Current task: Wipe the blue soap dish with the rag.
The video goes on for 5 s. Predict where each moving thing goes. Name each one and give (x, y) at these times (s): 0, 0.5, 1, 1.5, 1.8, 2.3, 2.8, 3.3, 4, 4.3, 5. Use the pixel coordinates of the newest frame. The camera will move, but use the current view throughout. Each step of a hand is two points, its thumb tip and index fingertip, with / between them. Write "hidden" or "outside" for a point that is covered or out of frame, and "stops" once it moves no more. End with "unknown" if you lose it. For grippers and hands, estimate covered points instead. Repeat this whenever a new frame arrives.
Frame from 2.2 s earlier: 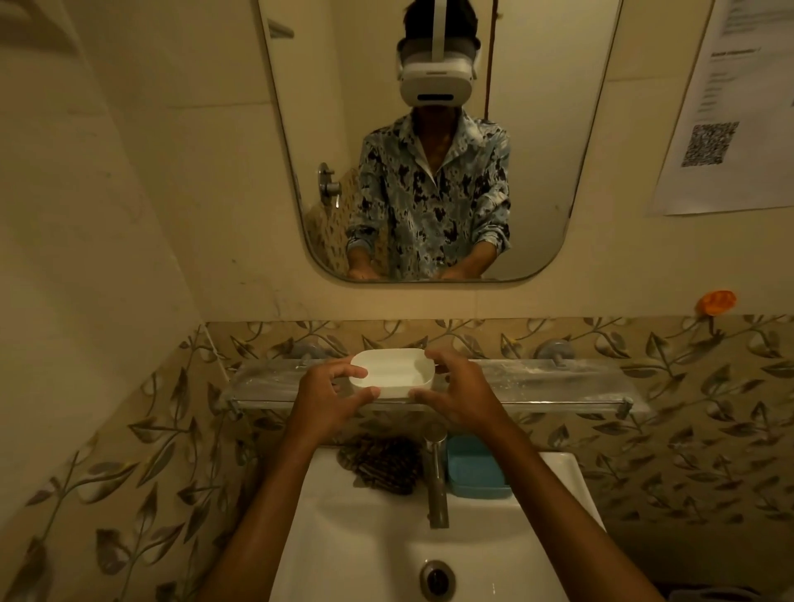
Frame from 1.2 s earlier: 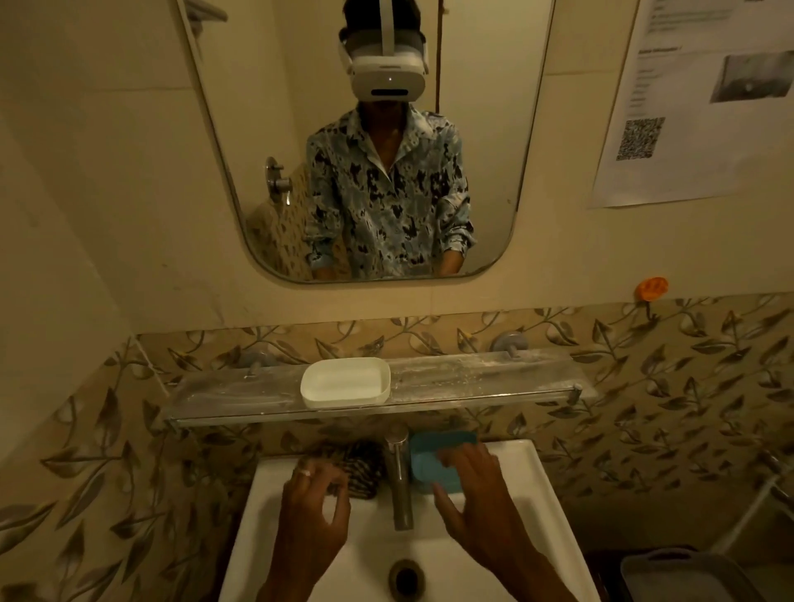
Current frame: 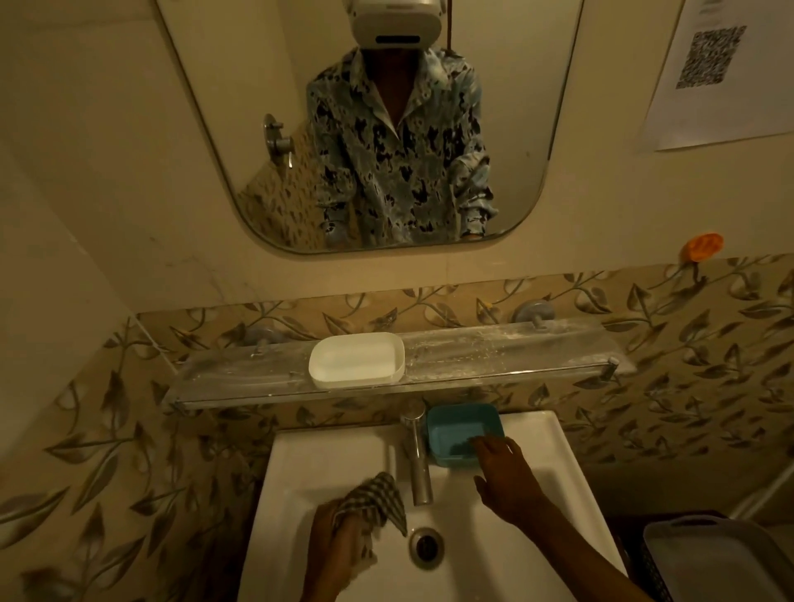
blue soap dish: (464, 434) (479, 452) (501, 478) (536, 520) (531, 531) (495, 491) (504, 492) (485, 497) (493, 494) (548, 527) (514, 523)
checked rag: (370, 511) (387, 510) (409, 509) (440, 507) (467, 475) (543, 499) (561, 508) (556, 507) (550, 509) (447, 518) (452, 545)

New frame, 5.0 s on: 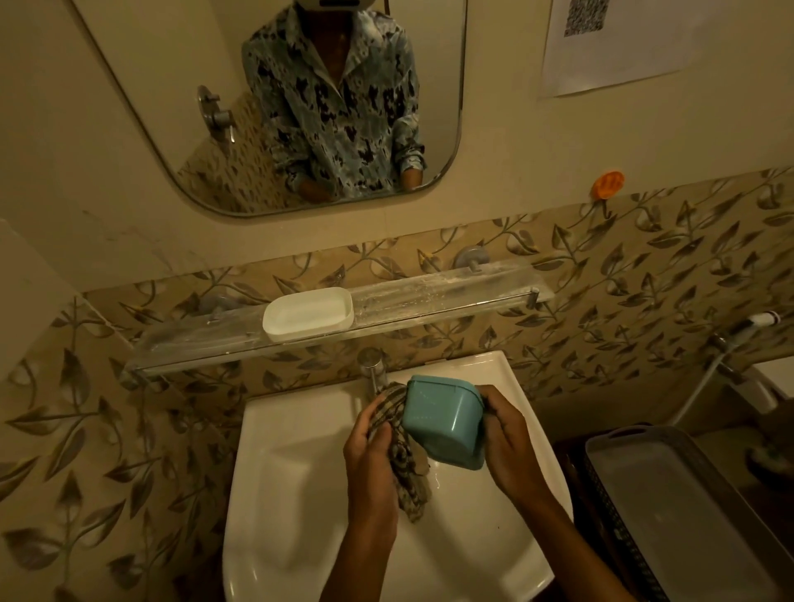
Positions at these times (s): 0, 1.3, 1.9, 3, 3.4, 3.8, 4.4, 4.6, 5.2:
blue soap dish: (444, 421) (475, 395) (448, 372) (424, 354) (459, 384) (465, 386) (447, 382) (435, 382) (449, 379)
checked rag: (401, 453) (444, 379) (411, 366) (457, 375) (424, 369) (426, 379) (428, 458) (412, 450) (386, 413)
left hand: (385, 427)/(386, 393) (427, 413)/(436, 358) (416, 390)/(420, 343) (482, 410)/(485, 367) (436, 392)/(429, 349) (430, 387)/(429, 348) (396, 400)/(425, 401) (389, 390)/(401, 391) (404, 396)/(372, 364)
right hand: (481, 408)/(455, 399) (500, 356)/(485, 382) (475, 333)/(465, 363) (467, 339)/(461, 361) (485, 339)/(466, 365) (498, 345)/(481, 371) (482, 350)/(457, 368) (474, 350)/(456, 370) (510, 334)/(478, 366)

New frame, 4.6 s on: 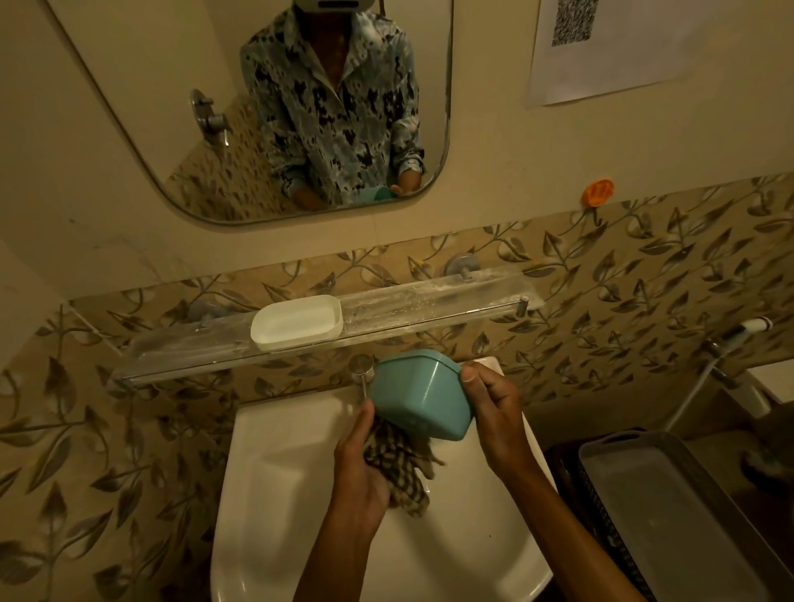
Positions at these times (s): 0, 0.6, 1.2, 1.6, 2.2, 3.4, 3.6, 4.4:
blue soap dish: (422, 393) (436, 391) (403, 379) (456, 411) (451, 415) (441, 397) (431, 403) (431, 401)
checked rag: (399, 462) (371, 425) (455, 391) (419, 378) (408, 386) (373, 435) (405, 477) (379, 441)
left hand: (376, 401)/(390, 400) (390, 408)/(358, 375) (490, 441)/(498, 394) (407, 417)/(408, 358) (409, 415)/(403, 365) (350, 407)/(344, 380) (378, 421)/(405, 416) (405, 424)/(371, 388)
right hand: (460, 362)/(444, 381) (497, 345)/(465, 377) (489, 373)/(465, 373) (509, 360)/(489, 397) (497, 360)/(480, 402) (509, 353)/(481, 394) (486, 348)/(461, 386) (478, 368)/(442, 374)

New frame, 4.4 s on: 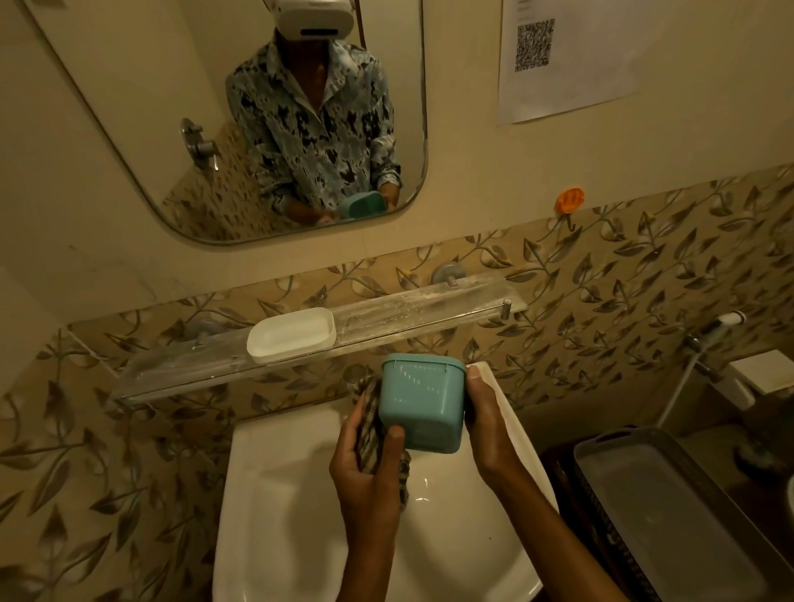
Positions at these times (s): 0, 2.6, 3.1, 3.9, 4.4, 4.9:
blue soap dish: (423, 402) (459, 415) (474, 438) (463, 435) (476, 412) (480, 454)
checked rag: (375, 441) (427, 393) (456, 400) (409, 398) (482, 461) (464, 389)
left hand: (399, 424)/(365, 391) (420, 426)/(438, 376) (446, 417)/(454, 374) (423, 405)/(416, 366) (490, 504)/(524, 475) (467, 403)/(483, 368)
right hand: (466, 368)/(432, 375) (482, 382)/(464, 386) (488, 384)/(469, 399) (490, 395)/(454, 391) (510, 381)/(476, 385) (482, 391)/(457, 393)

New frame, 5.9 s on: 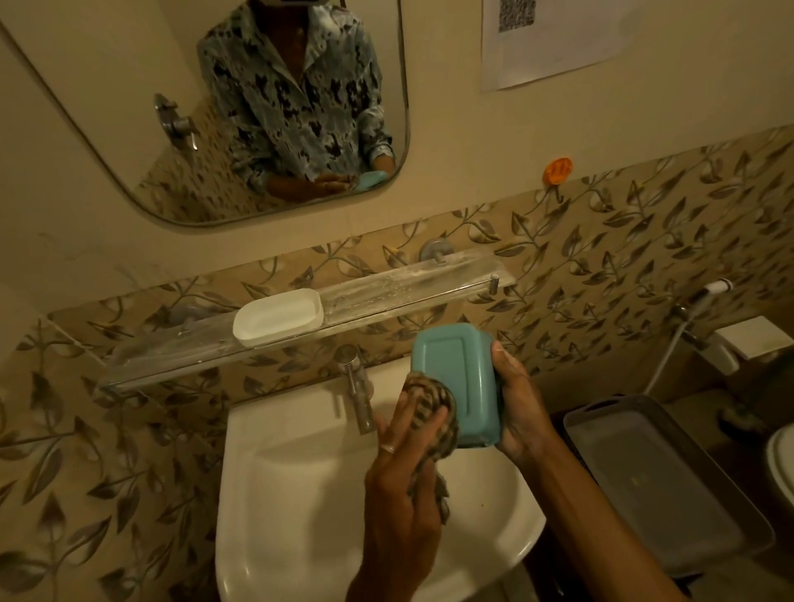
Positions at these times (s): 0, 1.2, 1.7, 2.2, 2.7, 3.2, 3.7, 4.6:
blue soap dish: (459, 380) (464, 376) (469, 427) (469, 398) (450, 409) (435, 390) (416, 420) (450, 424)
checked rag: (431, 418) (441, 417) (442, 379) (448, 389) (432, 470) (451, 508) (384, 518) (397, 433)
left hand: (431, 451)/(447, 403) (442, 445)/(462, 391) (455, 399)/(454, 342) (455, 411)/(457, 357) (408, 405)/(395, 368) (415, 465)/(419, 446) (397, 445)/(386, 427) (401, 417)/(382, 389)
right hand: (492, 344)/(458, 340) (501, 355)/(470, 347) (470, 372)/(444, 362) (477, 358)/(451, 361) (478, 366)/(453, 369) (444, 385)/(440, 389) (409, 475)/(382, 464) (476, 396)/(460, 386)

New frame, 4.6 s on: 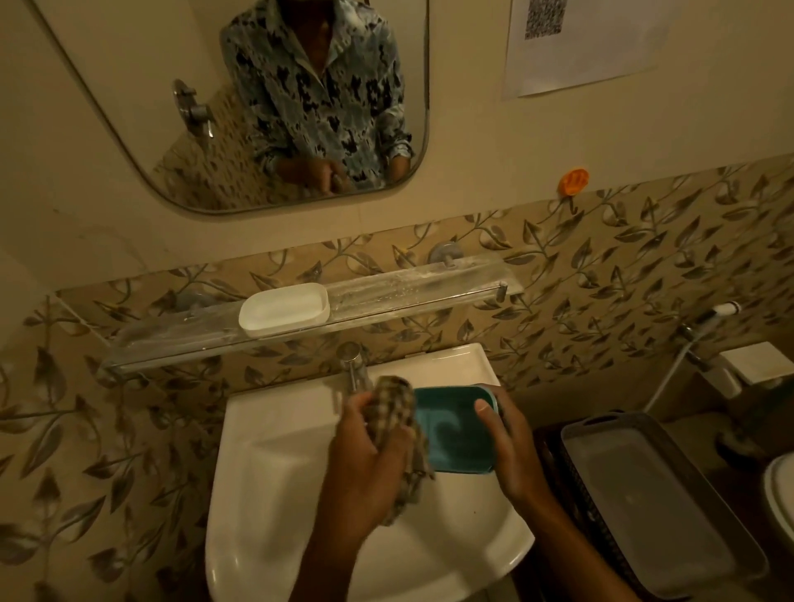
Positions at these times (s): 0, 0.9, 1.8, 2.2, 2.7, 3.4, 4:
blue soap dish: (450, 429) (433, 444) (437, 443) (461, 466) (449, 410) (443, 382) (426, 377)
checked rag: (397, 434) (435, 436) (470, 464) (442, 450) (433, 393) (423, 365) (452, 406)
left hand: (402, 418)/(385, 389) (466, 468)/(445, 427) (487, 446)/(470, 433) (454, 445)/(446, 440) (428, 390)/(420, 384) (420, 371)/(412, 353) (450, 409)/(469, 384)
right hand: (478, 403)/(462, 392) (466, 426)/(445, 417) (481, 425)/(459, 416) (477, 438)/(461, 421) (474, 382)/(457, 368) (469, 357)/(448, 342) (460, 356)/(443, 345)

